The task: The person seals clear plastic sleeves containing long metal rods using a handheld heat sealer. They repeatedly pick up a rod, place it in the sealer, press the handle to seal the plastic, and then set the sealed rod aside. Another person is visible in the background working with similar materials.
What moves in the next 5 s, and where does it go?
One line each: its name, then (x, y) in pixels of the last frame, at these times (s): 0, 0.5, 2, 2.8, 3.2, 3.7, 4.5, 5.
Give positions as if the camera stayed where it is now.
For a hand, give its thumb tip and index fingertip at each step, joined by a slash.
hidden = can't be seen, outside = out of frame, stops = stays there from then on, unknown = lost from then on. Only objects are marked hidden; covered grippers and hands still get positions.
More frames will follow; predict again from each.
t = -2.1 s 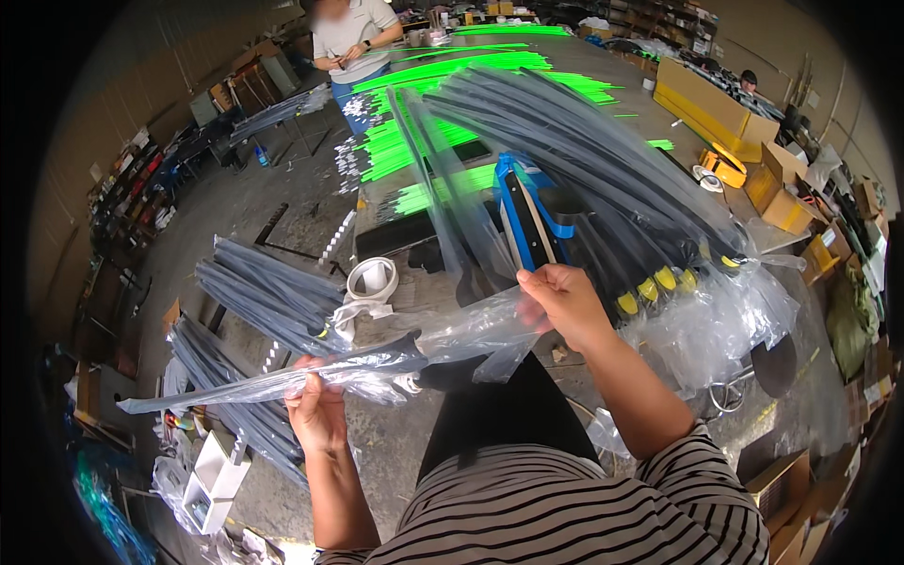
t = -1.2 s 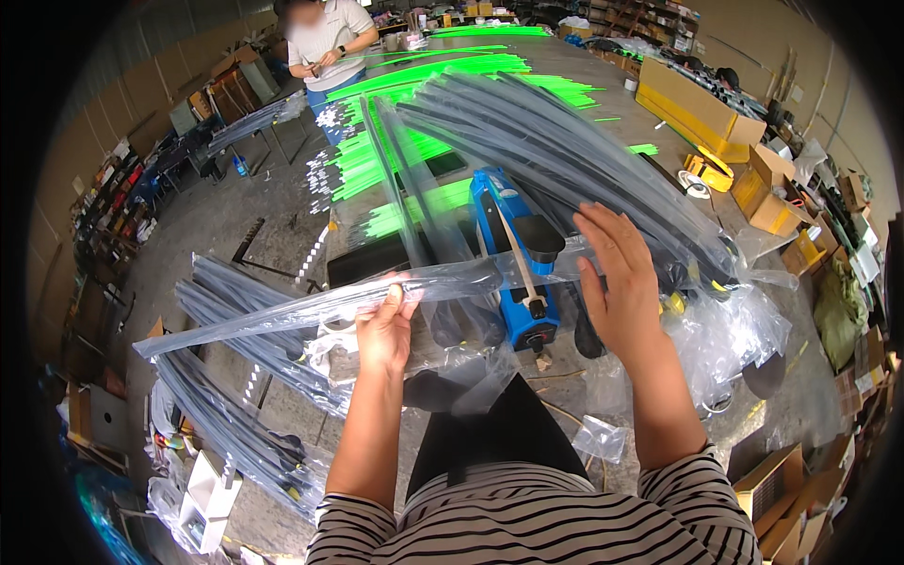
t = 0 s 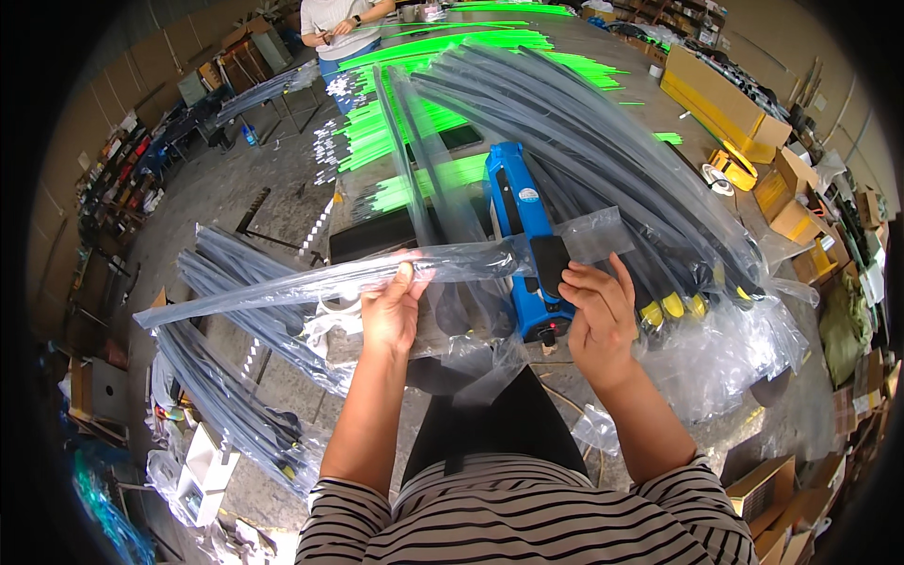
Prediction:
black rod in clear plastic sleeve: (388, 271) (391, 270) (648, 142) hidden hidden (535, 134) stops
black rod in clear plastic sleeve: hidden hidden hidden (237, 388) (238, 377) (208, 333) (230, 356) (237, 361)
left hand: (407, 265)/(405, 253) (407, 266)/(405, 254) (418, 411)/(422, 396) (305, 405)/(286, 415) (300, 404)/(301, 404) (390, 420)/(370, 407) (197, 358)/(220, 344) (272, 360)/(282, 358)
right hand: (589, 295)/(570, 290) (582, 297)/(568, 289) (755, 225)/(759, 201) (537, 420)/(534, 411) (526, 424)/(522, 414) (388, 451)/(377, 408) (539, 464)/(538, 456) (543, 460)/(549, 459)

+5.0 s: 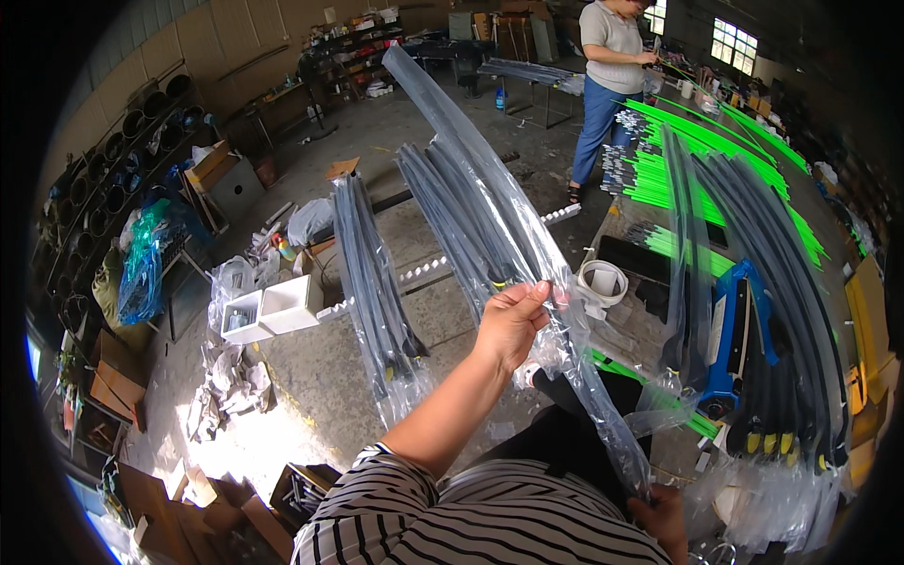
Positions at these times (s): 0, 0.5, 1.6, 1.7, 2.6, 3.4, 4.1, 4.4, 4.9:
black rod in clear plastic sleeve: (534, 261) (530, 261) (542, 279) (542, 287) (604, 379) (594, 372) (576, 376) (581, 376) (584, 372)
left hand: (542, 284)/(549, 289) (514, 250)/(519, 258) (522, 288)/(513, 295) (518, 290)/(510, 297) (399, 265)/(408, 267) (399, 283)/(407, 283) (396, 288)/(403, 292) stops
right hand: (632, 504)/(636, 506) (638, 514)/(644, 515) (631, 515)/(632, 505) (630, 515)/(631, 505) (760, 458)/(752, 445) (761, 459)/(770, 453) (747, 458)/(746, 466) (762, 459)/(758, 472) (773, 456)/(762, 466)

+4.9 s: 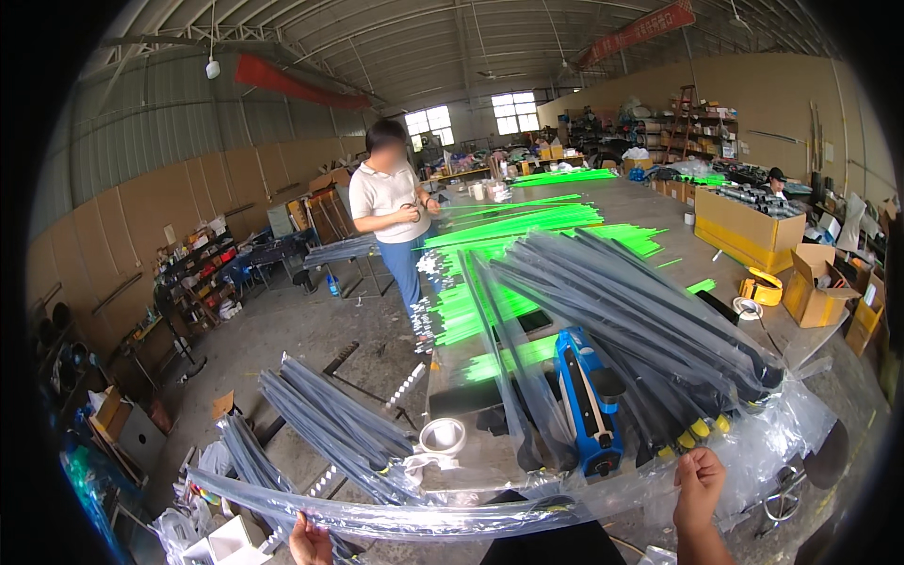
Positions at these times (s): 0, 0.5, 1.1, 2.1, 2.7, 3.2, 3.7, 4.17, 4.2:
black rod in clear plastic sleeve: (445, 521) (444, 523) (442, 520) (453, 489) (490, 474) (508, 497) (424, 510) (384, 489) (389, 488)
left hand: (294, 512)/(299, 513) (294, 516)/(299, 518) (286, 517)/(291, 516) (302, 513)/(306, 511) (301, 517)/(304, 519) (309, 517)/(315, 515) (321, 513)/(325, 509) (353, 493)/(356, 511) (358, 493)/(361, 509)
right hand: (686, 455)/(684, 469) (684, 456)/(680, 471) (737, 448)/(726, 434) unknown

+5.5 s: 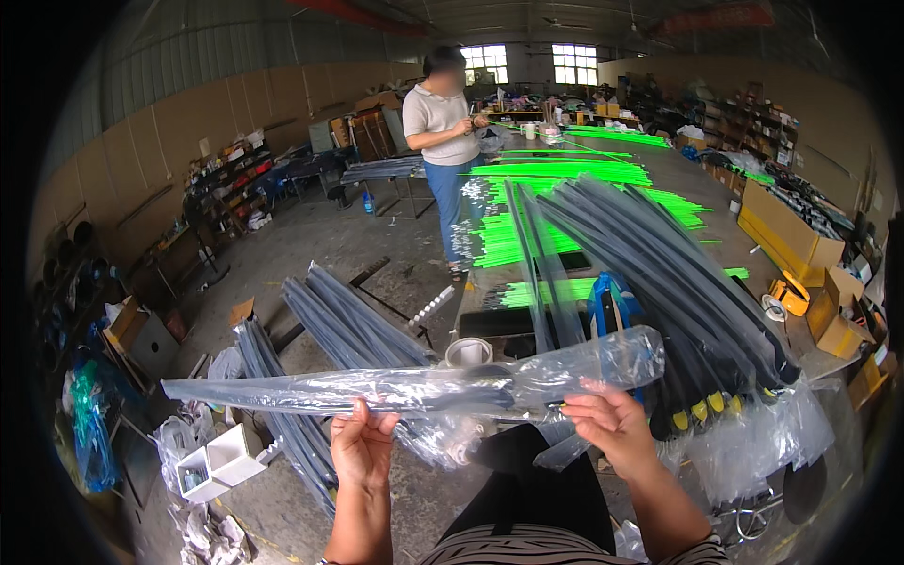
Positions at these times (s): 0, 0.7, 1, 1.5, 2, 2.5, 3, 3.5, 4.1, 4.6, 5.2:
black rod in clear plastic sleeve: (417, 391) (329, 370) (366, 385) (429, 400) (493, 395) (503, 356) (502, 349) (501, 348) (504, 348) (478, 346) (474, 391)
blue heat sealer: (613, 318) (613, 318) (613, 318) (613, 318) (613, 318) (613, 318) (613, 318) (619, 344) stops
left hand: (356, 403)/(361, 398) (275, 419)/(279, 412) (299, 422)/(302, 415) (355, 418)/(360, 407) (447, 397)/(451, 388) (497, 359)/(499, 357) (500, 351)/(503, 349) (502, 349)/(505, 347) (503, 350)/(505, 352) (506, 354)/(506, 350) (420, 389)/(425, 384)
right hand: (580, 429)/(584, 393) (551, 314)/(559, 289) (567, 316)/(571, 301) (623, 344)/(621, 354) (670, 363)/(670, 371) (685, 341)/(694, 353) (671, 352)/(663, 325) (662, 373)/(651, 354) (649, 388)/(641, 380) (650, 389)/(642, 377) (637, 422)/(636, 416)

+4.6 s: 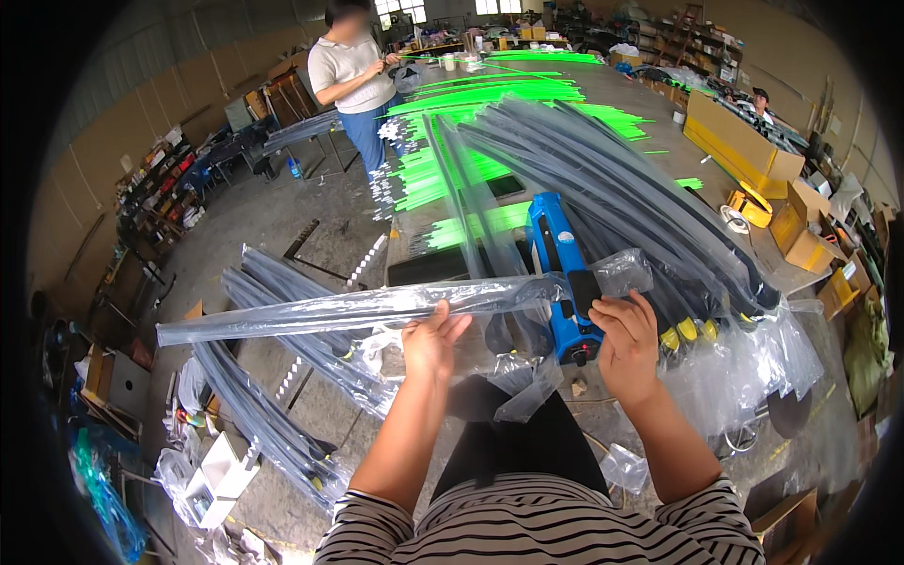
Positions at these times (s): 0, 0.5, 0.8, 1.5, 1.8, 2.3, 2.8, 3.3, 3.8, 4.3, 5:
black rod in clear plastic sleeve: (410, 302) (409, 358) (408, 382) (354, 406) (391, 246) (657, 164) hidden hidden hidden hidden hidden
black rod in clear plastic sleeve: hidden hidden hidden hidden hidden hidden (266, 418) (266, 418) (263, 404) (261, 371) (301, 415)
left hand: (442, 305)/(442, 301) (355, 365)/(359, 358) (341, 389)/(346, 383) (392, 421)/(390, 412) (481, 430)/(483, 390) (392, 427)/(397, 418) (376, 421)/(382, 424) (319, 448)/(308, 450) (322, 433)/(319, 436) (450, 443)/(437, 428) (268, 385)/(286, 382)
right hand: (611, 326)/(599, 315) (601, 365)/(599, 356) (607, 363)/(602, 365) (539, 459)/(551, 405) (623, 412)/(614, 369) (753, 248)/(752, 235) unknown

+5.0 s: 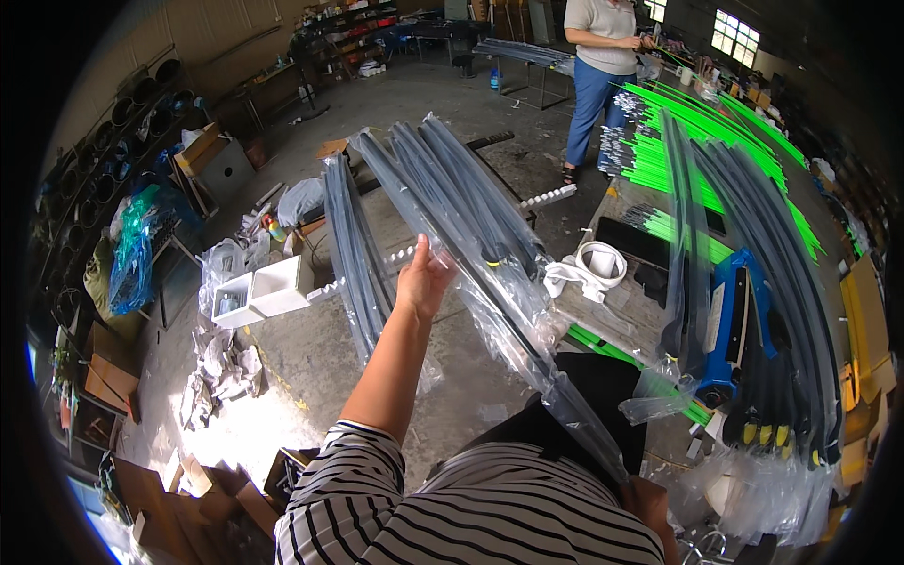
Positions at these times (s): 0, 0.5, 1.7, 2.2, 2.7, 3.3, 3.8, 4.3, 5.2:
black rod in clear plastic sleeve: (480, 290) (502, 297) (529, 308) (595, 407) (611, 413) (629, 380) (564, 366) (556, 337) (650, 349)
left hand: (424, 240)/(442, 248) (486, 281)/(490, 284) (498, 279)/(506, 281) (371, 245)/(382, 246) (355, 259)/(366, 257) (354, 256)/(365, 253) (357, 260)/(367, 256) (397, 253)/(406, 253) (557, 310)/(558, 301)
right hand: (624, 486)/(631, 491) (630, 492)/(635, 496) (642, 497)/(647, 493) (750, 484)/(749, 481) (770, 460)/(765, 467) (788, 442)/(795, 436) (755, 462)/(750, 446) (726, 426)/(717, 405) (725, 426)/(721, 411)

